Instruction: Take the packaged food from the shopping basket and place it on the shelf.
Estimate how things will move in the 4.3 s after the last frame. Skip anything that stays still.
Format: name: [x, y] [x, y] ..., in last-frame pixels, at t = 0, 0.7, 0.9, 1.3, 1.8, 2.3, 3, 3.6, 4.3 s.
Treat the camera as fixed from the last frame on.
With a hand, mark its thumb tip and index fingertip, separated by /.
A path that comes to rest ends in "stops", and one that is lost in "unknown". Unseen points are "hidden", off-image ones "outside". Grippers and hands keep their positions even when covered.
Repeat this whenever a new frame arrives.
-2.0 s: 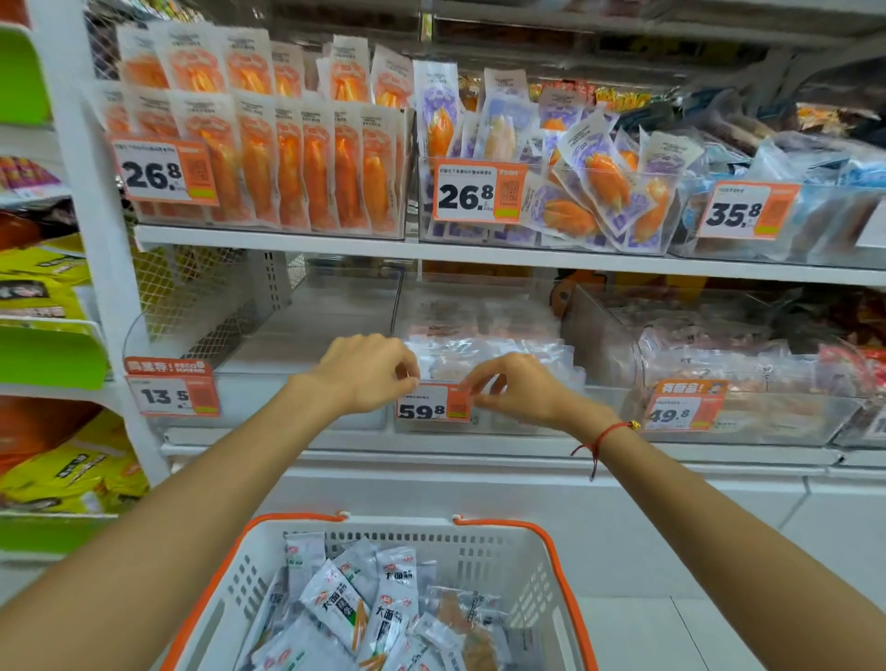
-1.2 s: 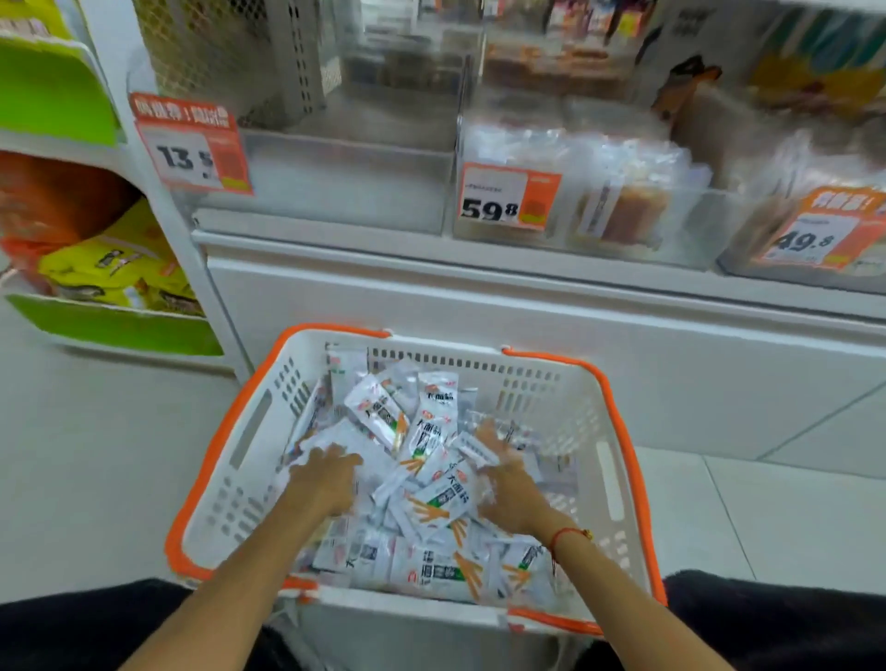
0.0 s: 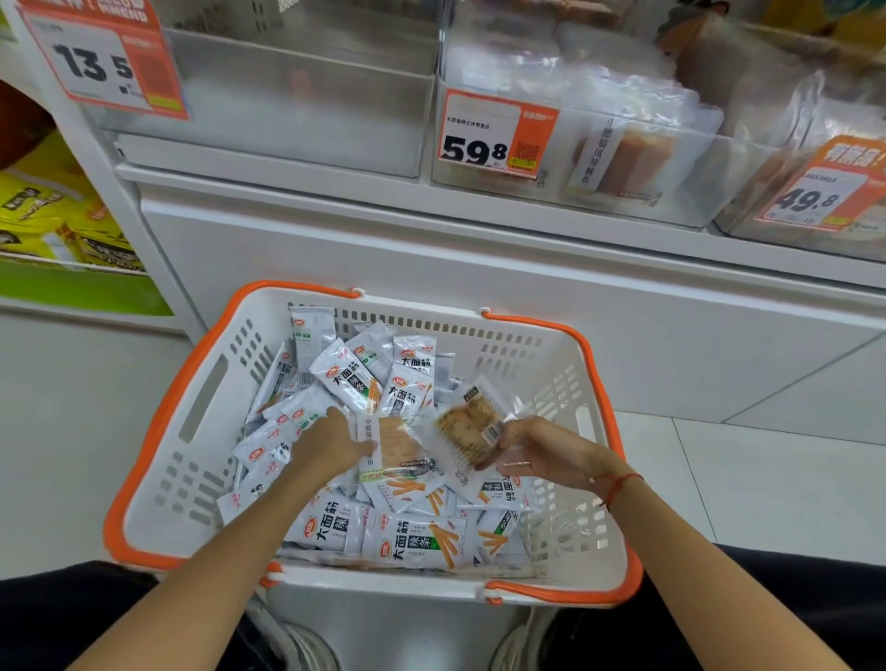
clear packet of dried squid: [395, 448] [408, 462] [413, 449] [415, 461] hidden hidden hidden hidden hidden
clear packet of dried squid: [468, 426] [449, 454] [450, 443] [428, 462] [406, 450] [405, 448] [428, 380] [477, 154] [449, 150]
clear packet of dried squid: [476, 411] [476, 411] [476, 411] [476, 411] [469, 420] [469, 423] [549, 371] outside outside
left hand: [374, 441]/[340, 421] [405, 460]/[395, 456] [408, 445]/[404, 444] [418, 425]/[404, 429] [383, 424]/[389, 426] [380, 427]/[388, 429] [408, 341]/[390, 327] [455, 105]/[468, 79] [408, 105]/[433, 97]
right hand: [494, 441]/[476, 438] [493, 468]/[463, 457] [424, 458]/[465, 443] [412, 422]/[444, 461] [486, 421]/[453, 384] [488, 437]/[458, 386] [517, 374]/[518, 360] outside [538, 8]/[526, 1]

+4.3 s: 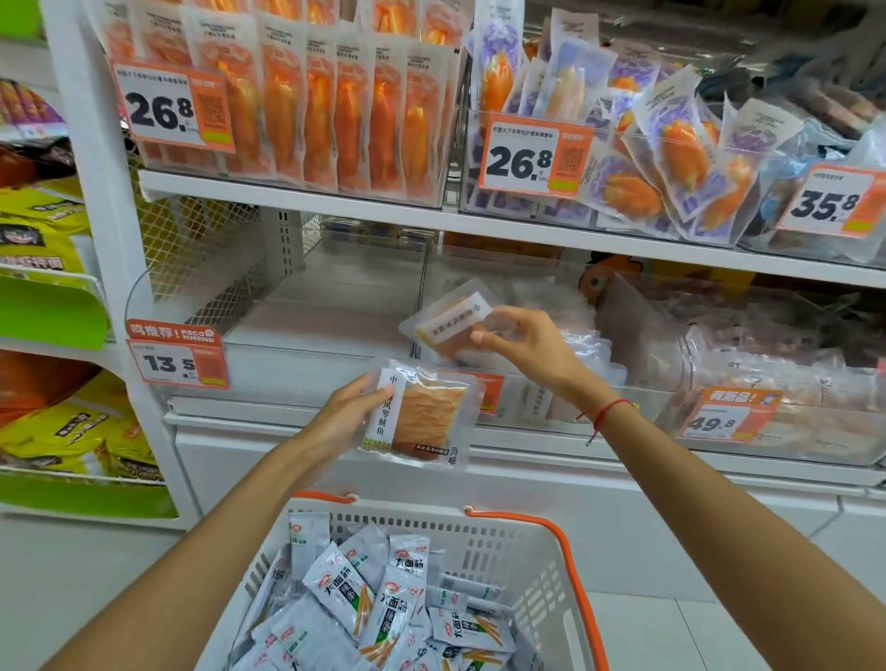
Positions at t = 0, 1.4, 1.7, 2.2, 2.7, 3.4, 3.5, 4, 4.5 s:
clear packet of dried squid: hidden hidden hidden hidden [495, 314] [481, 324] [478, 327] [472, 344] [477, 347]
clear packet of dried squid: [422, 415] [395, 406] [397, 407] [427, 386] [577, 344] [619, 336] [619, 334] [591, 357] [571, 359]
clear packet of dried squid: [451, 320] [452, 341] [454, 342] hidden hidden hidden hidden hidden hidden
left hand: [391, 388]/[410, 378] [359, 381]/[377, 370] [364, 381]/[383, 371] [394, 364]/[403, 343] [483, 324]/[491, 300] [469, 324]/[475, 299] [466, 330]/[473, 311] [454, 342]/[453, 321] [475, 340]/[492, 319]
right hand: [476, 332]/[469, 325] [472, 359]/[452, 349] [455, 332]/[453, 358] [475, 327]/[481, 321] [584, 331]/[580, 324] [627, 335]/[625, 320] [628, 332]/[625, 316] [596, 360]/[606, 360] [583, 357]/[573, 337]

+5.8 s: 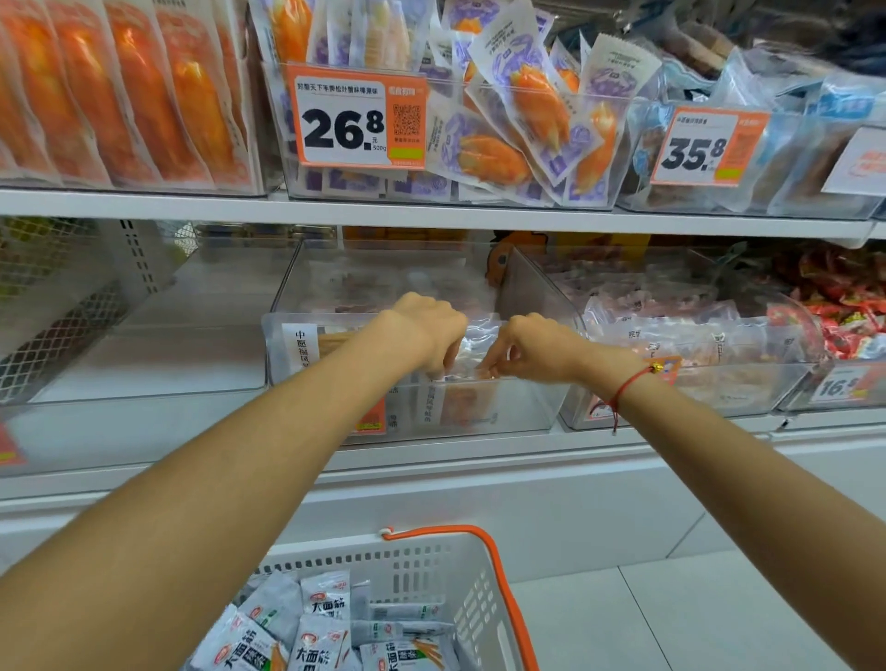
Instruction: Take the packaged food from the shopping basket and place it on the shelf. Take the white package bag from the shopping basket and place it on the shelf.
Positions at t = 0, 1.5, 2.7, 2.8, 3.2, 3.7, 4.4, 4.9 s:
clear packet of dried squid: [318, 349] [339, 366] hidden hidden hidden hidden hidden hidden
first bunch of white snack packets: [238, 646] [238, 646] [238, 646] [238, 646] [242, 655] [213, 659] outside outside
left hand: [442, 364]/[450, 362] [313, 350]/[324, 340] [205, 626]/[240, 590] [191, 668]/[219, 620] [234, 655]/outside [207, 621]/[212, 645] outside/[209, 658] outside
right hand: [491, 368]/[472, 368] [357, 352]/[345, 346] [361, 646]/[337, 649] outside outside/[327, 662] [271, 629]/[295, 652] [321, 641]/[337, 620] [317, 616]/[318, 608]

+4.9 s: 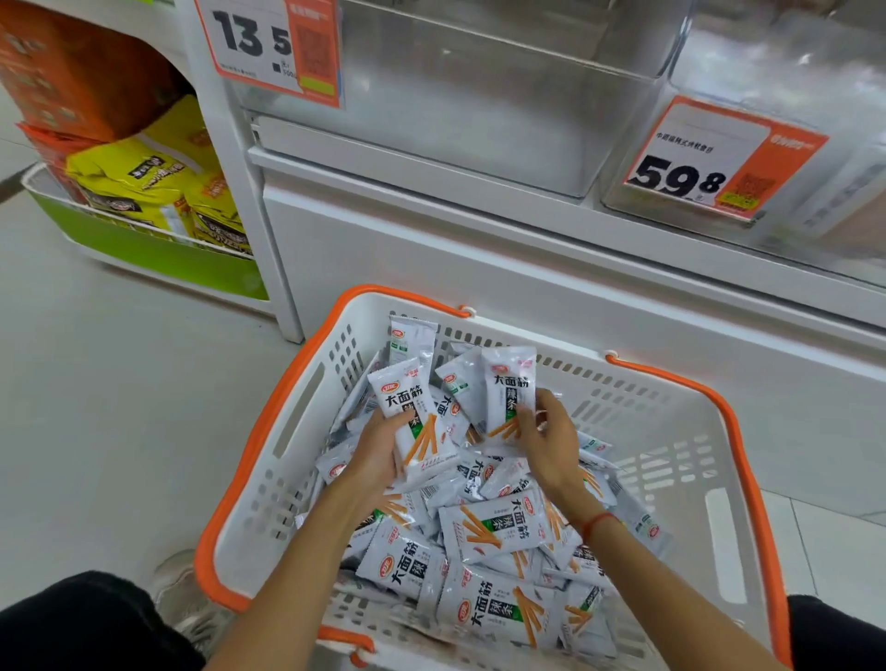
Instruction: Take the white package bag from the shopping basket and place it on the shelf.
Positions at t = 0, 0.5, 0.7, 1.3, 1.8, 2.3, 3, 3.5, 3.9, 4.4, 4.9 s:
first bunch of white snack packets: [413, 418] [413, 407] [378, 401] [408, 424] [442, 454] [459, 330] outside outside outside outside outside
left hand: [413, 416]/[417, 404] [414, 397]/[419, 388] [380, 393]/[380, 379] [410, 415]/[425, 412] [427, 414]/[461, 448] [450, 316]/[481, 327] outside outside outside outside outside
right hand: [522, 401]/[518, 395] [420, 406]/[426, 391] [458, 400]/[442, 399] [534, 453]/[533, 473] [477, 438]/[435, 448] [471, 323]/[456, 343] outside outside [381, 4]/[387, 1] outside outside

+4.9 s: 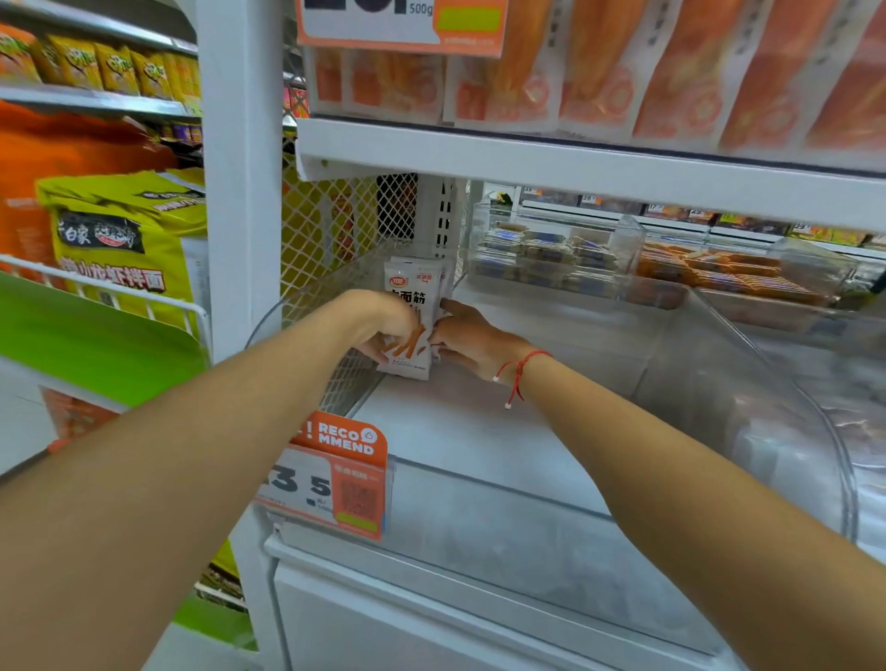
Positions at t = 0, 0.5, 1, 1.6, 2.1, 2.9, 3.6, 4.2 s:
left hand: [410, 342]/[404, 336] [400, 340]/[400, 315] [409, 326]/[404, 319] outside outside outside outside outside
right hand: [428, 339]/[421, 311] [426, 345]/[435, 306] [453, 341]/[442, 317] outside outside outside outside outside

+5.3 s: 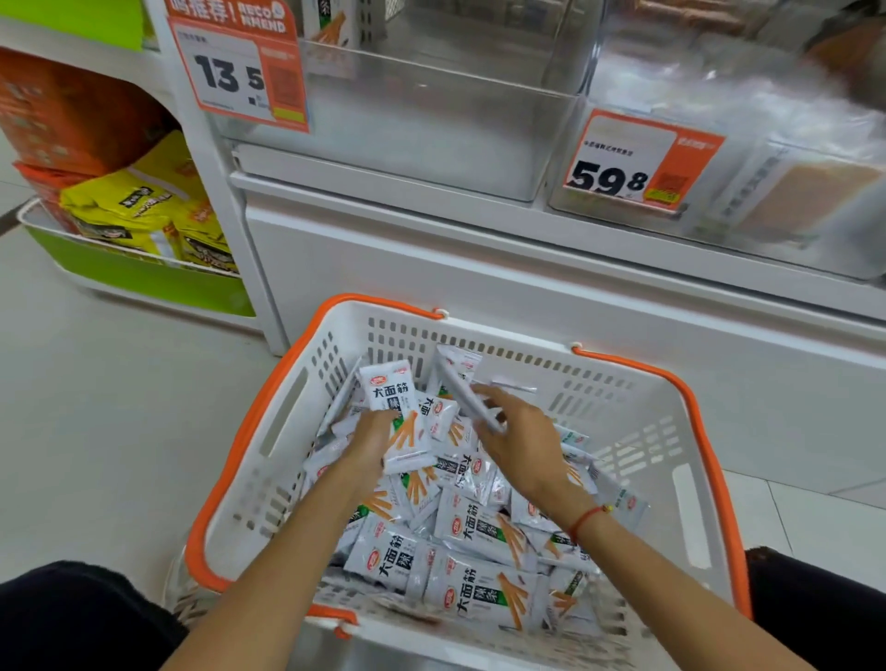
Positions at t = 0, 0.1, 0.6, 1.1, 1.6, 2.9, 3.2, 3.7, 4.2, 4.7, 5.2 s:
second bunch of white snack packets: [396, 414] [420, 422] [461, 426] [383, 425] [391, 418] [402, 208] outside outside outside outside outside
left hand: [398, 411]/[411, 408] [426, 423]/[441, 422] [435, 423]/[460, 425] [382, 424]/[393, 423] [389, 416]/[396, 412] [404, 199]/[419, 232] [348, 11]/[375, 39] outside [297, 22]/[291, 37] [292, 25]/[329, 34] [302, 42]/[318, 32]
right hand: [476, 416]/[472, 384] [456, 435]/[453, 403] [477, 438]/[489, 413] [475, 514]/[484, 516] [494, 495]/[490, 487] [408, 249]/[385, 249] [372, 2]/[359, 11] outside [313, 27]/[340, 16] [348, 40]/[351, 22] [352, 31]/[346, 29]

